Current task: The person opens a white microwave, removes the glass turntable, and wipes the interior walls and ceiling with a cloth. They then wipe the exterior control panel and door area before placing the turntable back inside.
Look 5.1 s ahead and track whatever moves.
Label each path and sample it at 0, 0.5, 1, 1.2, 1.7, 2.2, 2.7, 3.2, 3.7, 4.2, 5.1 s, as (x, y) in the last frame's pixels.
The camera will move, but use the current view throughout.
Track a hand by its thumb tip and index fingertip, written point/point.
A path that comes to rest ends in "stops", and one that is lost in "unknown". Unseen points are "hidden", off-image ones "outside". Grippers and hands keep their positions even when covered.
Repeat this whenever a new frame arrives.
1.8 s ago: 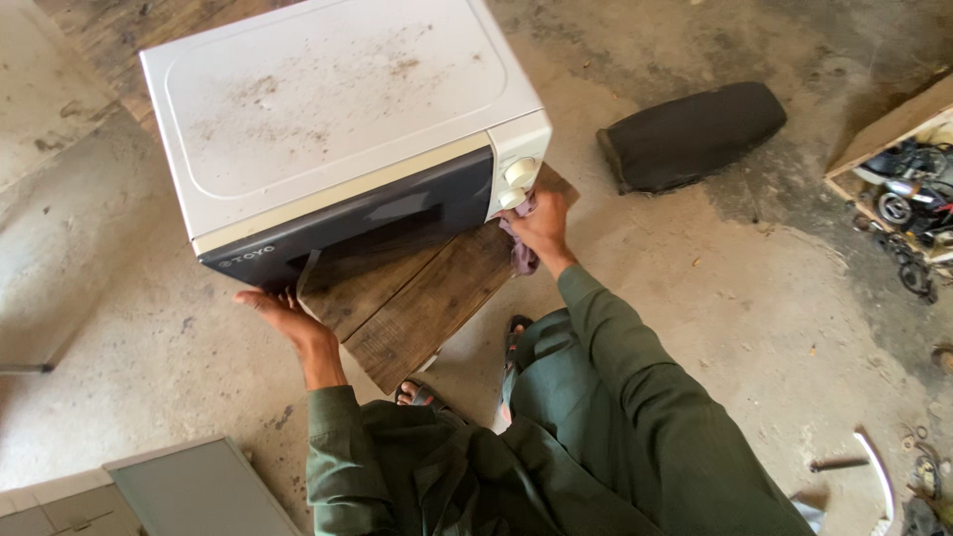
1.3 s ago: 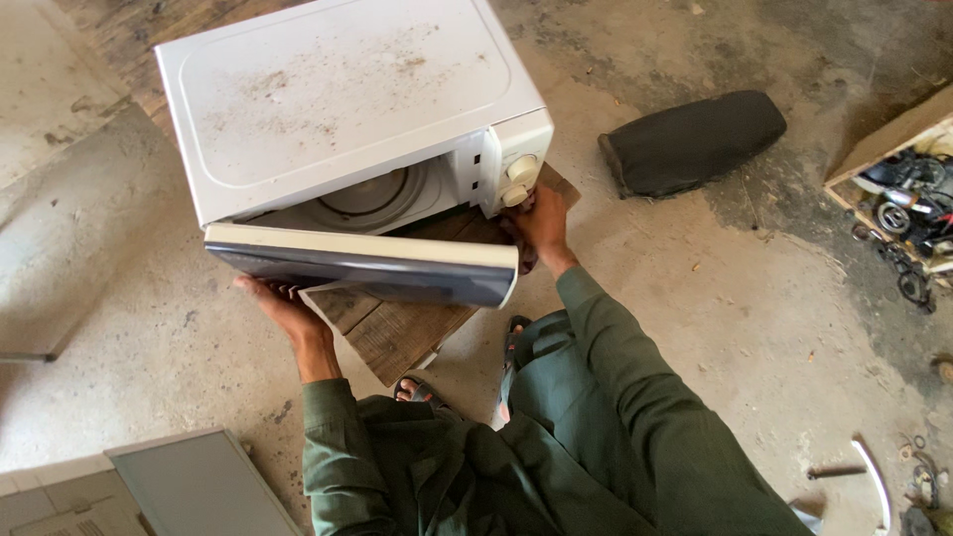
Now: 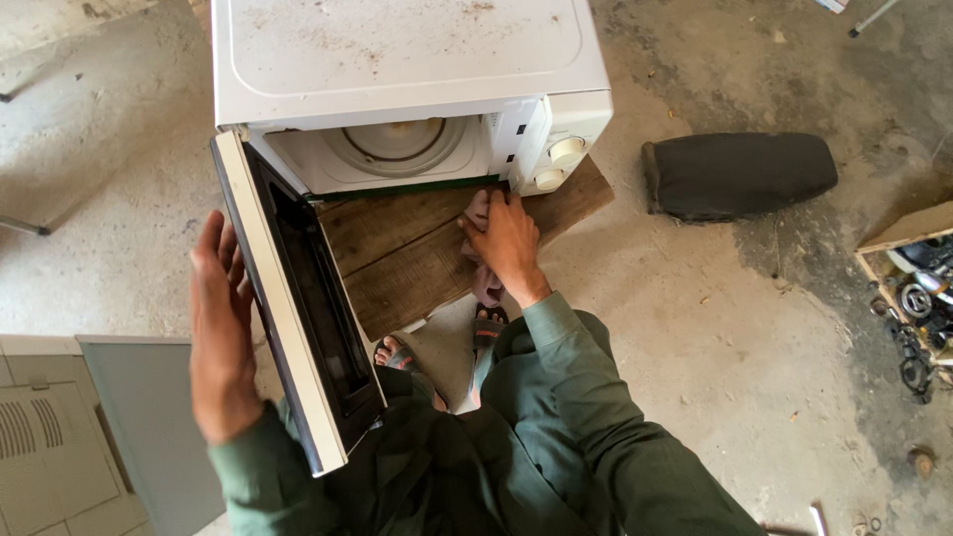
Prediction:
black microwave door with cream edge: (301, 298) (306, 305) (300, 308) (278, 306) (251, 298) (252, 290) stops
pink cleaning cloth: (479, 246) (474, 250) (465, 250) (462, 246) (476, 237) (475, 231) (438, 226) (412, 214) (446, 215) (458, 199) (472, 223)
left hand: (198, 254)/(211, 216) (382, 432)/(288, 378) (344, 442)/(272, 380) (288, 442)/(234, 387) (229, 442)/(166, 413) (385, 367)/(366, 340) (461, 242)/(438, 201) (406, 231)/(397, 227) (455, 246)/(450, 214) (365, 139)/(343, 145) (361, 158)/(364, 157)
right hand: (459, 221)/(491, 199) (451, 225)/(479, 198) (440, 229)/(469, 199) (438, 224)/(467, 195) (452, 208)/(482, 186) (450, 199)/(480, 178) (455, 201)/(430, 180) (465, 208)/(462, 200) (456, 212)/(441, 174) (466, 193)/(458, 170) (471, 185)/(466, 190)

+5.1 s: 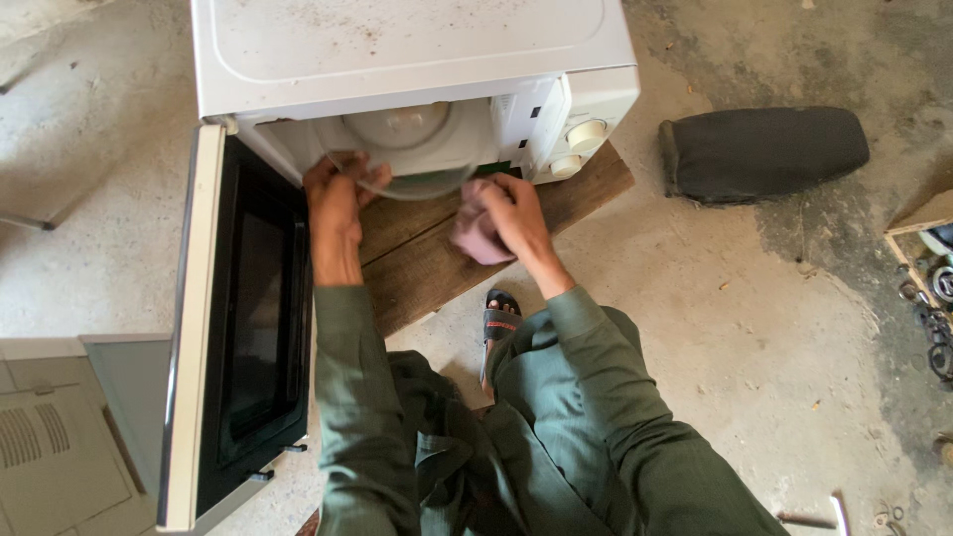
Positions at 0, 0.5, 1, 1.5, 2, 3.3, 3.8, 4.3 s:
pink cleaning cloth: (479, 228) (509, 251) (508, 264) (502, 259) (501, 253) (501, 227) stops
round glass turntable plate: (402, 141) (401, 238) (405, 262) (406, 254) (408, 250) stops
thin turntable roller ring: (395, 118) (395, 118) (395, 118) (395, 118) (395, 118) (408, 112) (407, 238) (409, 248)
left hand: (360, 157)/(363, 155) (363, 279)/(368, 278) (377, 310)/(381, 313) (384, 302)/(379, 321) (393, 298)/(373, 328) (395, 147)/(407, 138) (399, 255)/(406, 254) (410, 300)/(419, 288)
right hand: (479, 188)/(473, 192) (482, 220)/(479, 218) (476, 250)/(483, 247) (473, 239)/(478, 231) (475, 224)/(488, 215) (486, 179)/(497, 179) (489, 182)/(499, 180) (497, 177)/(506, 179)

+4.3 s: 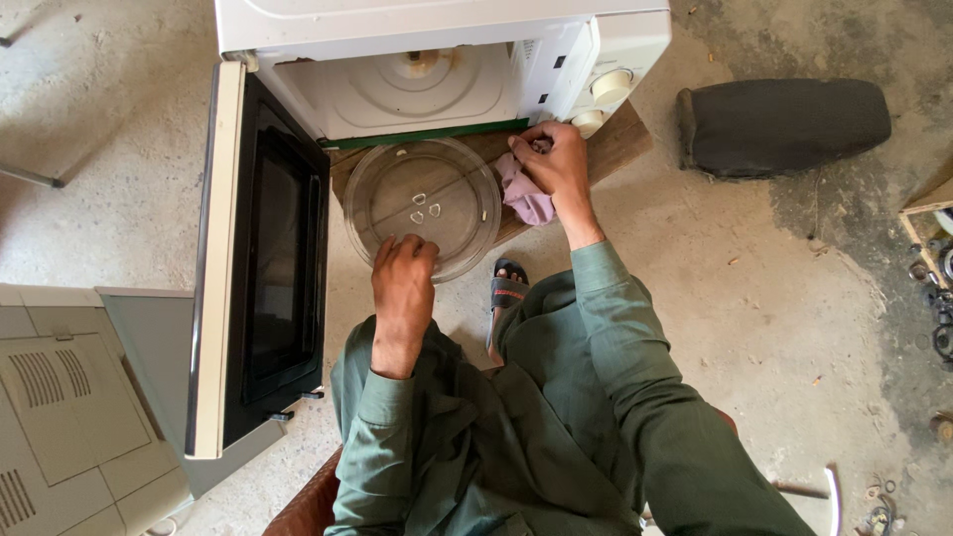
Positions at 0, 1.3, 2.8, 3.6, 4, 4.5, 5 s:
pink cleaning cloth: (523, 191) (441, 125) hidden (483, 82) (369, 96) (477, 82) hidden
left hand: (422, 260)/(432, 249) (407, 152)/(391, 154) (411, 135)/(398, 148) (410, 135)/(394, 149) (403, 149)/(395, 148) (408, 136)/(395, 150) (407, 137)/(394, 149)
right hand: (514, 139)/(523, 142) (461, 142)/(443, 119) (469, 78)/(471, 75) (470, 113)/(469, 106) (361, 82)/(362, 97) (468, 112)/(462, 100) (470, 71)/(477, 58)

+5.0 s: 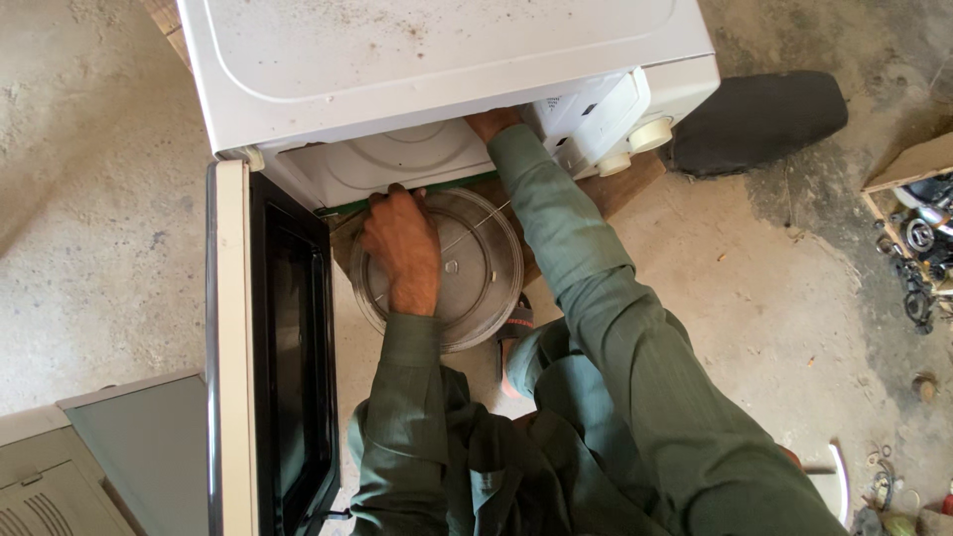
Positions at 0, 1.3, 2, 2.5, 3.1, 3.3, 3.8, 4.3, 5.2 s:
pink cleaning cloth: hidden (511, 132) (547, 139) (552, 155) (548, 150) (559, 144) (536, 134) (530, 124) (548, 147)
left hand: (420, 190)/(404, 203) (485, 138)/(483, 100) (535, 116)/(534, 94) (533, 151)/(532, 100) (535, 157)/(540, 112) (536, 140)/(548, 88) (525, 137)/(534, 97) (525, 135)/(539, 96) (526, 127)/(524, 101)
right hand: (464, 100)/(469, 83) (701, 130)/(686, 124) (692, 125)/(680, 105) (695, 127)/(673, 100) (691, 124)/(666, 100) (688, 123)/(666, 100) (685, 123)/(674, 103) (688, 122)/(667, 97) (685, 121)/(661, 100)

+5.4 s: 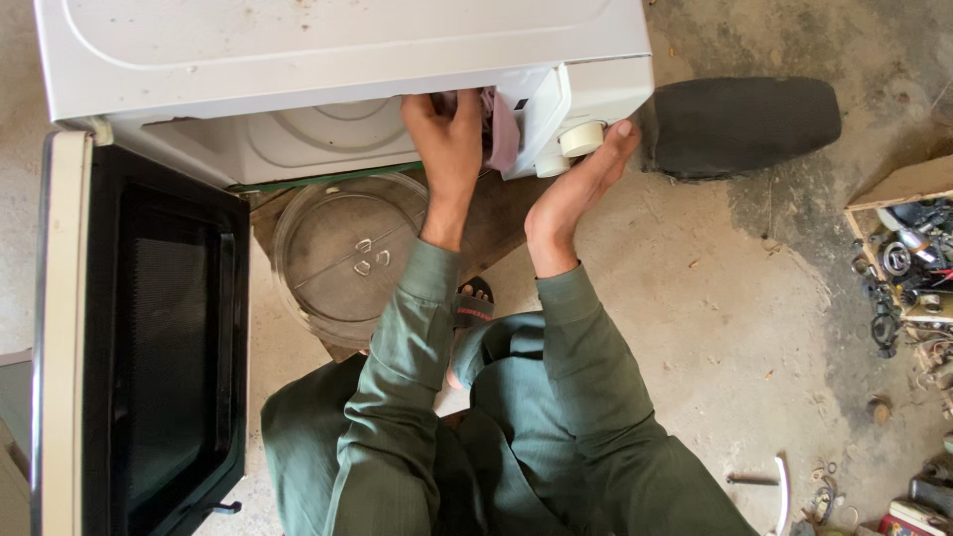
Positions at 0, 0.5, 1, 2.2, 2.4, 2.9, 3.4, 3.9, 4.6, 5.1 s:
pink cleaning cloth: (497, 131) (489, 144) (460, 134) hidden hidden (323, 132) (383, 147) (417, 202) (386, 138) (343, 165)
left hand: (463, 79)/(456, 74) (489, 148)/(464, 78) (449, 115)/(455, 86) (300, 73)/(288, 70) (281, 91)/(268, 89) (299, 120)/(283, 122) (392, 159)/(383, 157) (391, 183)/(400, 144) (349, 195)/(360, 173) (334, 194)/(347, 182)
right hand: (627, 132)/(617, 104) (631, 132)/(625, 104) (627, 131)/(613, 103) (625, 132)/(614, 101) (627, 132)/(613, 104) (629, 132)/(610, 109) (633, 136)/(617, 108) (573, 183)/(612, 163) (410, 180)/(385, 159) (357, 174)/(340, 125)

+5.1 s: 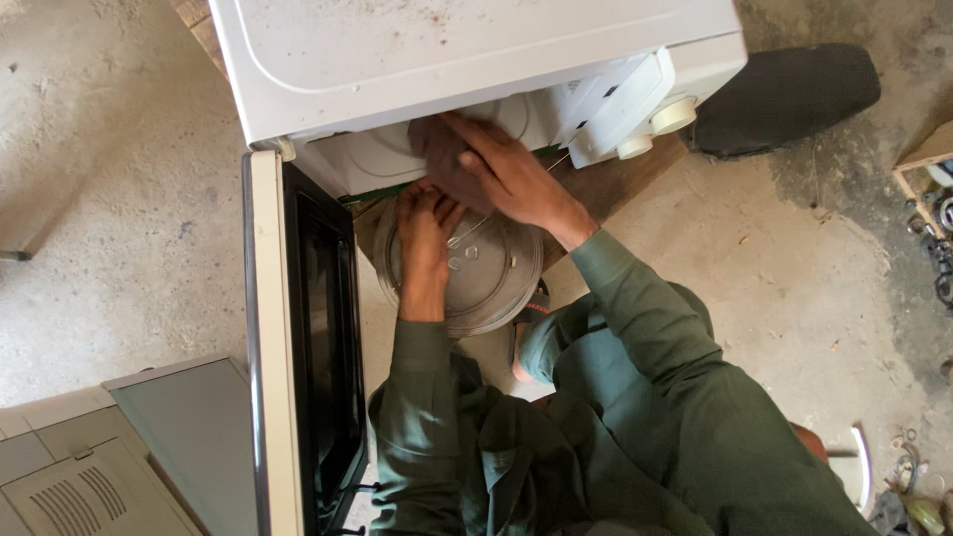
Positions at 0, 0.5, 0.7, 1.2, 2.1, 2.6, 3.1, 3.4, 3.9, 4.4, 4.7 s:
pink cleaning cloth: (450, 158) (376, 150) (370, 150) (356, 150) (351, 160) (349, 166) (394, 148) (505, 120) (385, 174) (480, 144) (380, 172)
left hand: (428, 190)/(435, 178) (426, 192)/(425, 175) (426, 189)/(428, 179) (415, 184)/(425, 173) (421, 191)/(429, 178) (417, 189)/(425, 177) (408, 184)/(419, 172) (410, 184)/(424, 179) (404, 179)/(416, 172) (416, 179)/(422, 173) (414, 153)/(388, 158)
right hand: (463, 164)/(445, 123) (377, 139)/(374, 128) (352, 109)/(350, 96) (363, 148)/(351, 131) (350, 107)/(339, 84) (338, 134)/(336, 131) (415, 98)/(384, 95) (553, 93)/(506, 78) (431, 131)/(392, 132) (536, 109)/(471, 105) (424, 137)/(392, 127)

